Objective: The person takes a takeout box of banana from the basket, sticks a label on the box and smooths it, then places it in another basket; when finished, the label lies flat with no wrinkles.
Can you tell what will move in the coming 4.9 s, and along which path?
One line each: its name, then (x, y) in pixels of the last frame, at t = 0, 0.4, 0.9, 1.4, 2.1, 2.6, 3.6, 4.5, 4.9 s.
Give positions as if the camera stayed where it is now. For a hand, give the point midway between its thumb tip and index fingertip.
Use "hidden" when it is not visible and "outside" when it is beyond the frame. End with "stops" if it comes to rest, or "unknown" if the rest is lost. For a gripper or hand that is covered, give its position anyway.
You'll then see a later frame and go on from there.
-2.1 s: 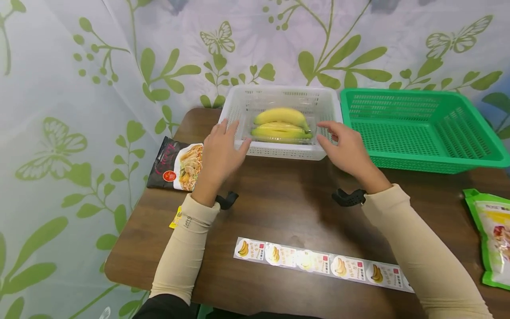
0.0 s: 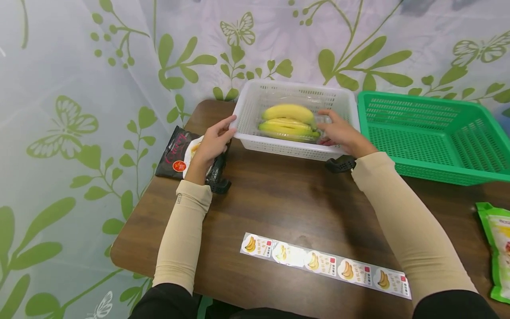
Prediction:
clear plastic box of bananas: (289, 121) (289, 121) (289, 120) (290, 120) (293, 111) (305, 114) (323, 155) (325, 181) (321, 184)
right hand: (322, 116) (323, 117) (323, 117) (324, 116) (331, 107) (349, 109) (382, 159) (381, 190) (376, 193)

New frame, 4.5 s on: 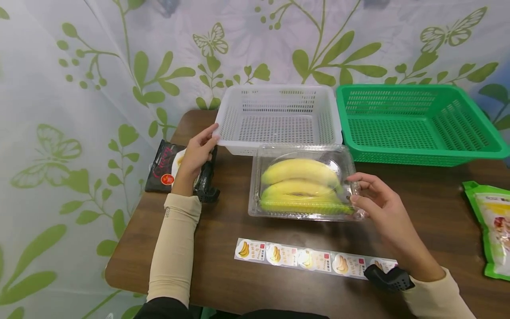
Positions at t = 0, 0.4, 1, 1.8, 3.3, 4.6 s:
left hand: (221, 130) (221, 130) (220, 130) (221, 130) (226, 194) (249, 252)
right hand: (355, 187) (351, 191) (348, 197) (348, 199) (322, 229) (292, 256)

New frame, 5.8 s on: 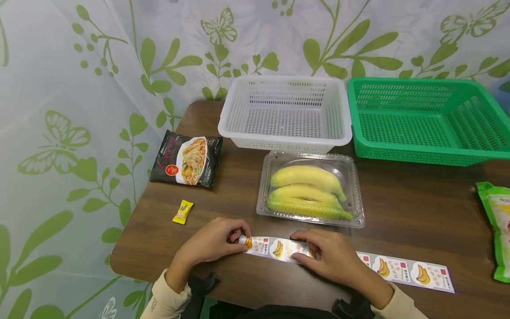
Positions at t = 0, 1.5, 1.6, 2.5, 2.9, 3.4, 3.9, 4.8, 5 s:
banana label sticker: (255, 245) (252, 245) (252, 245) (248, 244) (250, 245) (251, 246) (250, 247) (247, 240) (246, 235)
left hand: (252, 244) (266, 251) (266, 252) (255, 246) (254, 240) (262, 250) (261, 253) (257, 247) (256, 242)

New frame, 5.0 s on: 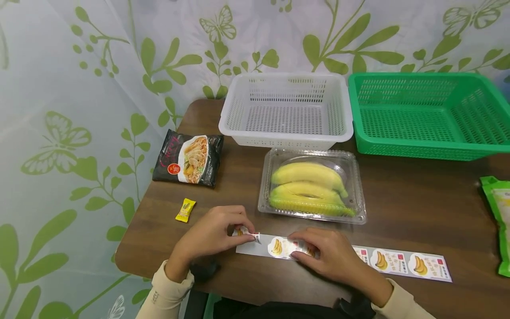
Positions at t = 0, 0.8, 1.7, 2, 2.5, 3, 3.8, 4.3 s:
banana label sticker: (248, 233) (263, 197) (305, 179) (306, 178) (312, 182) stops
left hand: (258, 239) (272, 202) (315, 180) (315, 179) (323, 182) (320, 181) (324, 179) (299, 188)
right hand: (293, 248) (363, 194) (363, 184) stops

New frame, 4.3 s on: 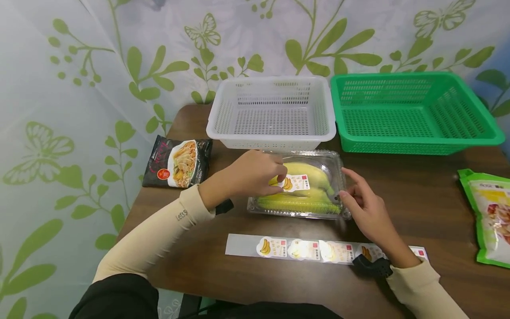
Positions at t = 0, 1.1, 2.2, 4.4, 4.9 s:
clear plastic box of bananas: (296, 183) (296, 183) (296, 183) (300, 189) (316, 181)
banana label sticker: (295, 183) (297, 180) (297, 180) (302, 185) (316, 175)
left hand: (284, 187) (283, 174) (255, 169) (265, 179) (275, 167)
right hand: (345, 181) (346, 181) (432, 148) unknown

